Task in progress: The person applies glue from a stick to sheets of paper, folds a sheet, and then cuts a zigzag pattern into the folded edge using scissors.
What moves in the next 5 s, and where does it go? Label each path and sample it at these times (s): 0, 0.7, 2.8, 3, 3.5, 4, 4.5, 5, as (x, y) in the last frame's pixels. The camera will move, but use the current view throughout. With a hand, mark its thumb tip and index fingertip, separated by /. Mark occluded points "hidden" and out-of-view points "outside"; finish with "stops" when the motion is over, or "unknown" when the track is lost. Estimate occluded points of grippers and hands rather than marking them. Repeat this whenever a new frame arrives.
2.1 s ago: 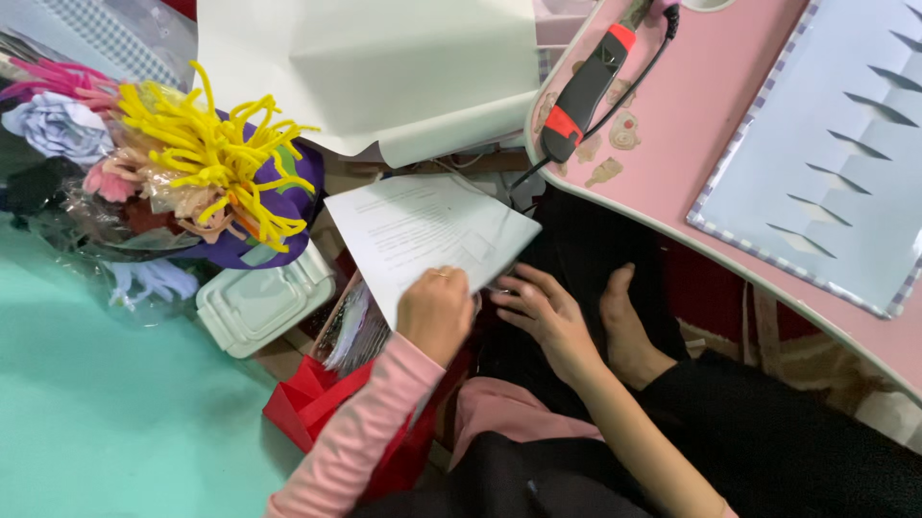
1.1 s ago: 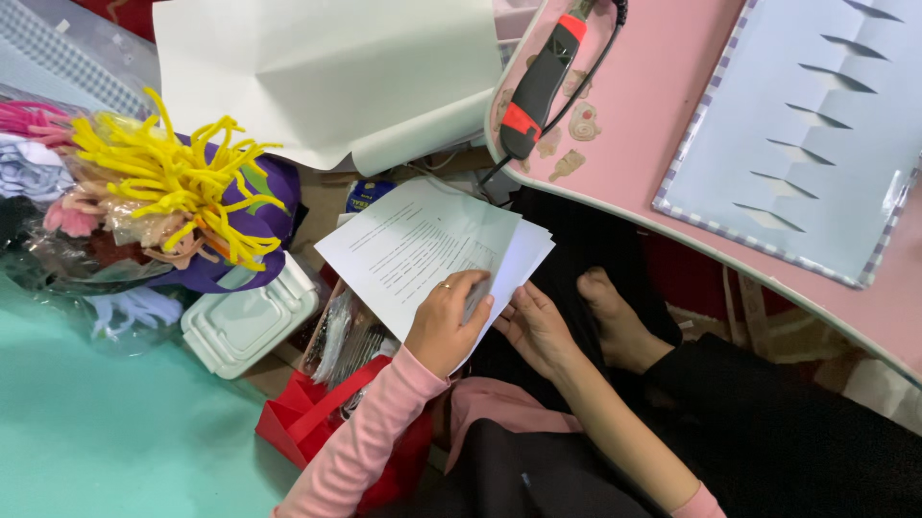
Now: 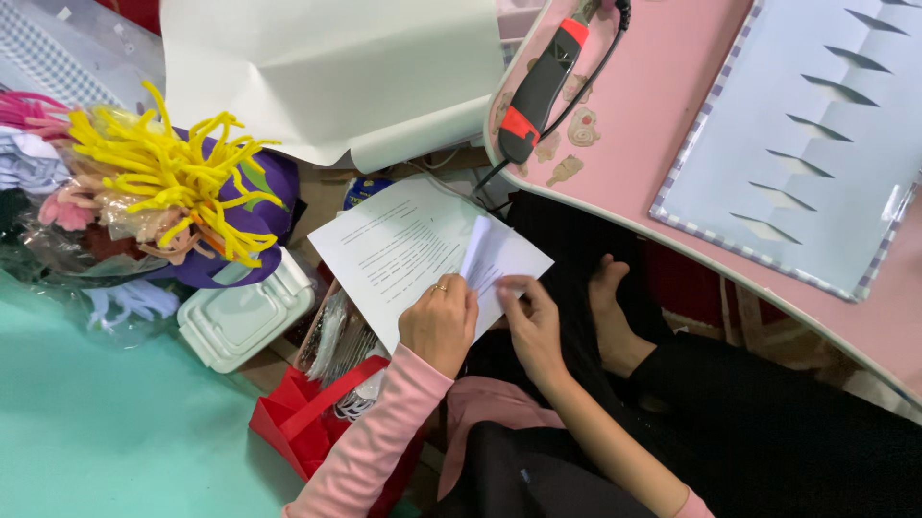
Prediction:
printed paper sheet: hidden hidden (868, 421) outside (846, 220) (801, 198) (788, 184) (708, 212)
printed paper sheet: hidden hidden (733, 238) (782, 158) (851, 47) (835, 54) (793, 33) (793, 33)
stack of printed papers: (425, 262) (427, 255) (516, 254) stops
slit paper with checkered border: (801, 141) (801, 141) (339, 256) (369, 245) (382, 222) stops
left hand: (473, 303)/(463, 311) (492, 308)/(455, 318) (326, 291)/(296, 274) (360, 283)/(300, 242) (774, 188)/(777, 99) (800, 222)/(796, 139) (781, 206)/(789, 128) (752, 236)/(755, 183)
right hand: (507, 299)/(504, 291) (488, 285)/(486, 291) outside outside outside outside (834, 199)/(891, 160) (675, 382)/(679, 373)

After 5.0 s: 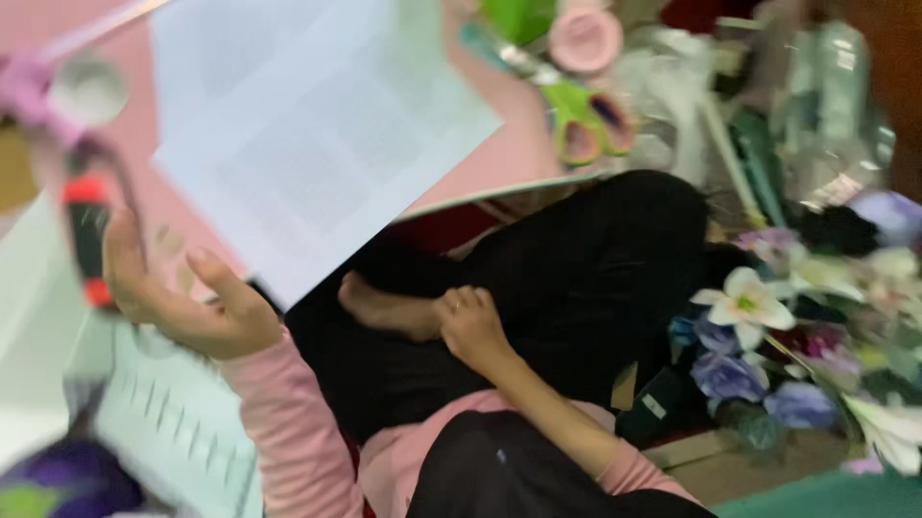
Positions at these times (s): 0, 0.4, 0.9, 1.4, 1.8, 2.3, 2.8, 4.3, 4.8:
stack of printed papers: (137, 402) (137, 402) (166, 406) (133, 428) (97, 439) (101, 440) (136, 420) (188, 424) (205, 431)
slit paper with checkered border: (173, 424) (173, 424) (181, 361) (153, 382) (138, 397) (137, 396) (168, 388) (168, 410) (173, 415)
blue and white glue stick: hidden hidden hidden hidden hidden hidden hidden (296, 354) (476, 192)
white glue stick cap: hidden hidden hidden hidden hidden hidden hidden (253, 380) (419, 226)
left hand: (186, 261)/(119, 237) outside (221, 485)/(162, 450) (144, 511)/(157, 467) outside/(116, 483) outside/(105, 482) outside/(139, 473) (276, 448)/(259, 410) (454, 233)/(429, 225)
right hand: (440, 326)/(436, 317) (351, 455)/(349, 453) (266, 412)/(264, 408) (291, 477)/(285, 475) (248, 496)/(243, 488) outside/(239, 514) (277, 381)/(269, 378) (316, 362)/(316, 342) (476, 185)/(489, 159)

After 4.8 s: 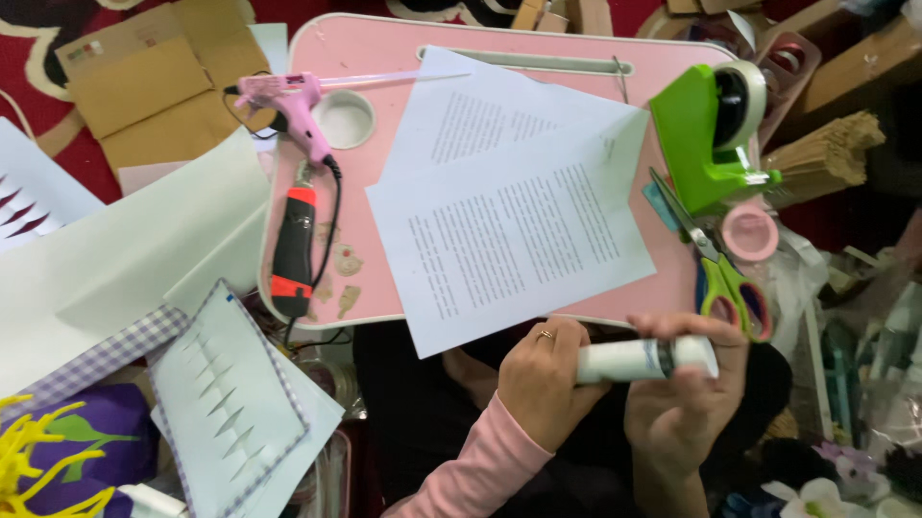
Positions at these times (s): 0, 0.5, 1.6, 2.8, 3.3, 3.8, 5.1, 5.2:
printed paper sheet: (507, 242) (507, 242) (507, 242) (533, 243) (528, 250) (521, 254) (515, 207) (512, 197)
blue and white glue stick: (648, 360) (803, 319) (578, 295) (354, 178) (435, 166) (535, 132) (551, 278) (499, 300)
white glue stick cap: (583, 364) (559, 374) (526, 314) (407, 303) (415, 301) (416, 301) (425, 283) (427, 278)
left hand: (598, 372)/(581, 359) (614, 388)/(605, 353) (576, 313)/(561, 286) (423, 293)/(401, 255) (437, 295)/(405, 254) (439, 296)/(408, 254) (441, 275)/(407, 242) (444, 271)/(409, 241)
right hand: (676, 373)/(678, 346) (884, 356)/(914, 307) (662, 326)/(590, 319) (334, 189)/(355, 176) (413, 173)/(436, 164) (519, 129)/(542, 133) (559, 271)/(559, 265) (491, 300)/(507, 290)

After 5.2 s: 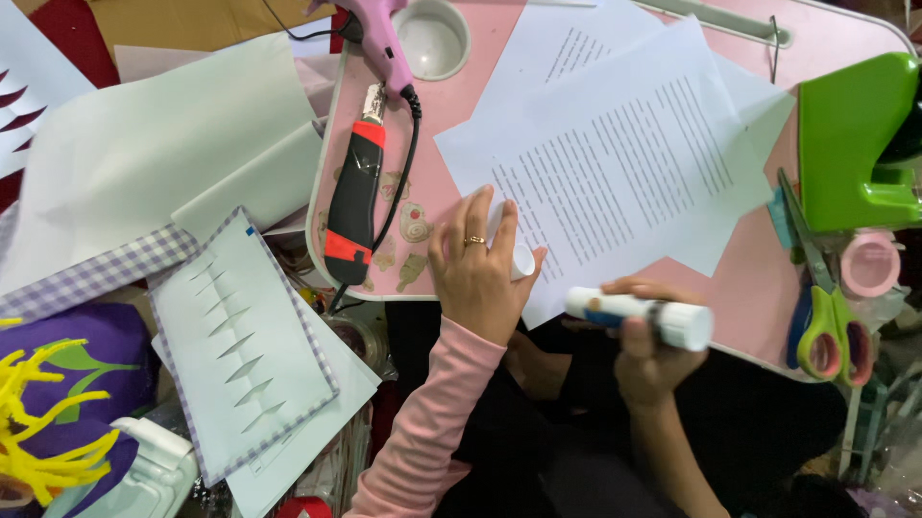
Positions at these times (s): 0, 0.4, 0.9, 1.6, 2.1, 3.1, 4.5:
printed paper sheet: (605, 170) (604, 153) (603, 144) (609, 142) (610, 144) (609, 144) (605, 154)
blue and white glue stick: (637, 315) (611, 307) (593, 307) (639, 269) (702, 218) (814, 125) (472, 132)
white glue stick cap: (523, 260) (529, 263) (529, 264) (529, 264) (530, 265) (530, 265) (523, 314)
left hand: (544, 255)/(511, 213) (553, 263)/(522, 208) (553, 269)/(526, 209) (555, 268)/(528, 209) (555, 269)/(528, 211) (555, 267)/(529, 211) (534, 317)/(523, 263)
right hand: (636, 318)/(640, 301) (593, 312)/(605, 291) (563, 319)/(583, 296) (612, 272)/(633, 258) (677, 215)/(696, 205) (806, 122)/(818, 119) (453, 152)/(461, 137)

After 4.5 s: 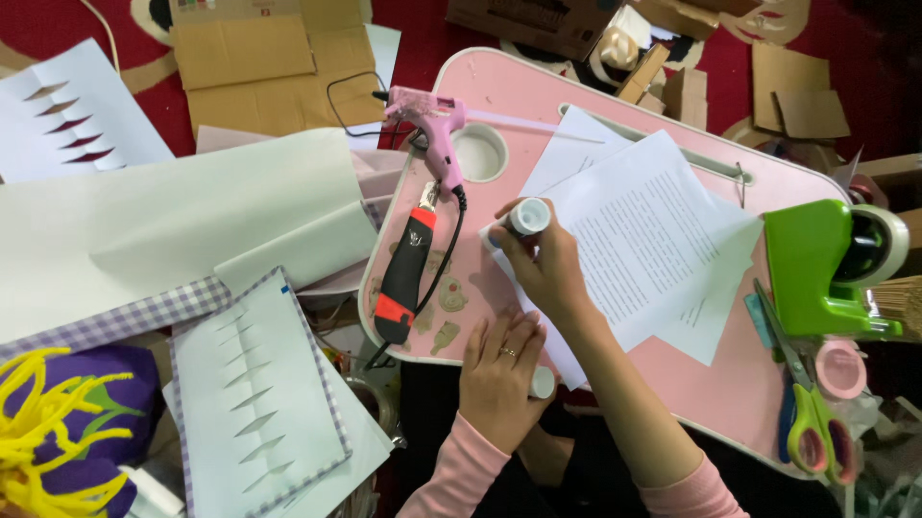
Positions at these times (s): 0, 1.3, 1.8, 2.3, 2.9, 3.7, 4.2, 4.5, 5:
printed paper sheet: (617, 252) (622, 249) (619, 249) (616, 250) (616, 250) (629, 254) (631, 256) (634, 256) (629, 231)
blue and white glue stick: (516, 226) (539, 241) (534, 259) (549, 274) (573, 305) (616, 358) (655, 373) (629, 333) (651, 261)
white glue stick cap: (542, 383) (550, 375) (555, 369) (521, 375) (528, 322) (549, 308) (559, 327) stops
left hand: (551, 387)/(544, 336) (559, 382)/(549, 343) (571, 379)/(541, 319) (547, 377)/(522, 329) (550, 343)/(547, 268) (557, 329)/(555, 265) (556, 342)/(560, 289) (554, 339)/(557, 290) (551, 341)/(565, 286)
right hand: (499, 239)/(506, 229) (526, 249)/(528, 237) (515, 270)/(532, 249) (525, 286)/(542, 269) (547, 316)/(564, 297) (587, 368)/(604, 346) (647, 375)/(648, 362) (609, 333)/(619, 317) (628, 265)/(642, 257)

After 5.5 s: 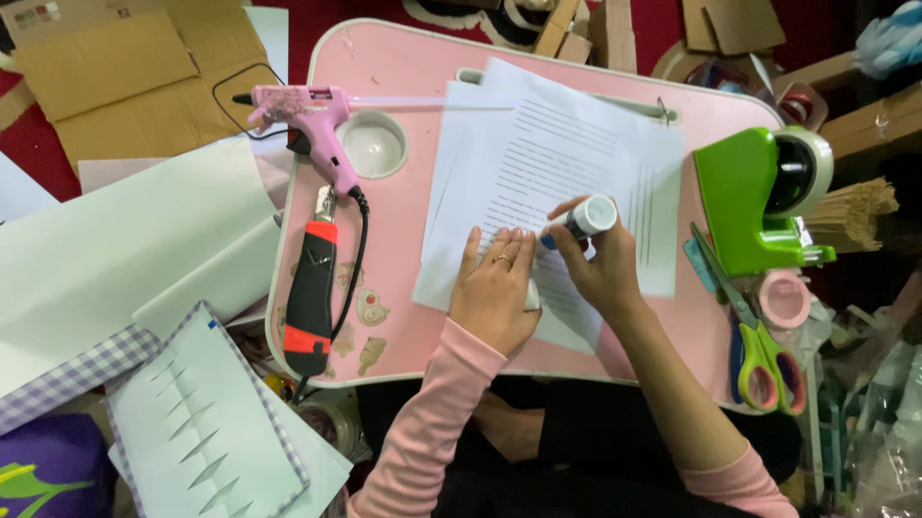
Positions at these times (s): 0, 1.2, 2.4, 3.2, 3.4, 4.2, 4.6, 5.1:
printed paper sheet: (555, 201) (551, 267) (560, 269) (553, 283) (559, 294) stops
blue and white glue stick: (576, 224) (549, 104) (646, 158) (826, 253) (729, 311) (637, 364) (657, 388) (624, 438)
white glue stick cap: (532, 295) (544, 354) hidden (558, 251) (616, 340) (583, 390) (598, 408) (553, 419)
left hand: (534, 317)/(531, 245) (550, 376)/(536, 307) (560, 284)/(539, 223) (574, 275)/(551, 226) (673, 350)/(661, 293) (663, 403)/(626, 358) (676, 438)/(643, 379) (522, 407)/(538, 397)
right hand: (555, 232)/(567, 221) (542, 107)/(550, 102) (628, 159)/(645, 157) (872, 276)/(837, 258) (788, 347)/(748, 324) (676, 416)/(677, 376) (672, 419)/(722, 442) (678, 477)/(695, 448)

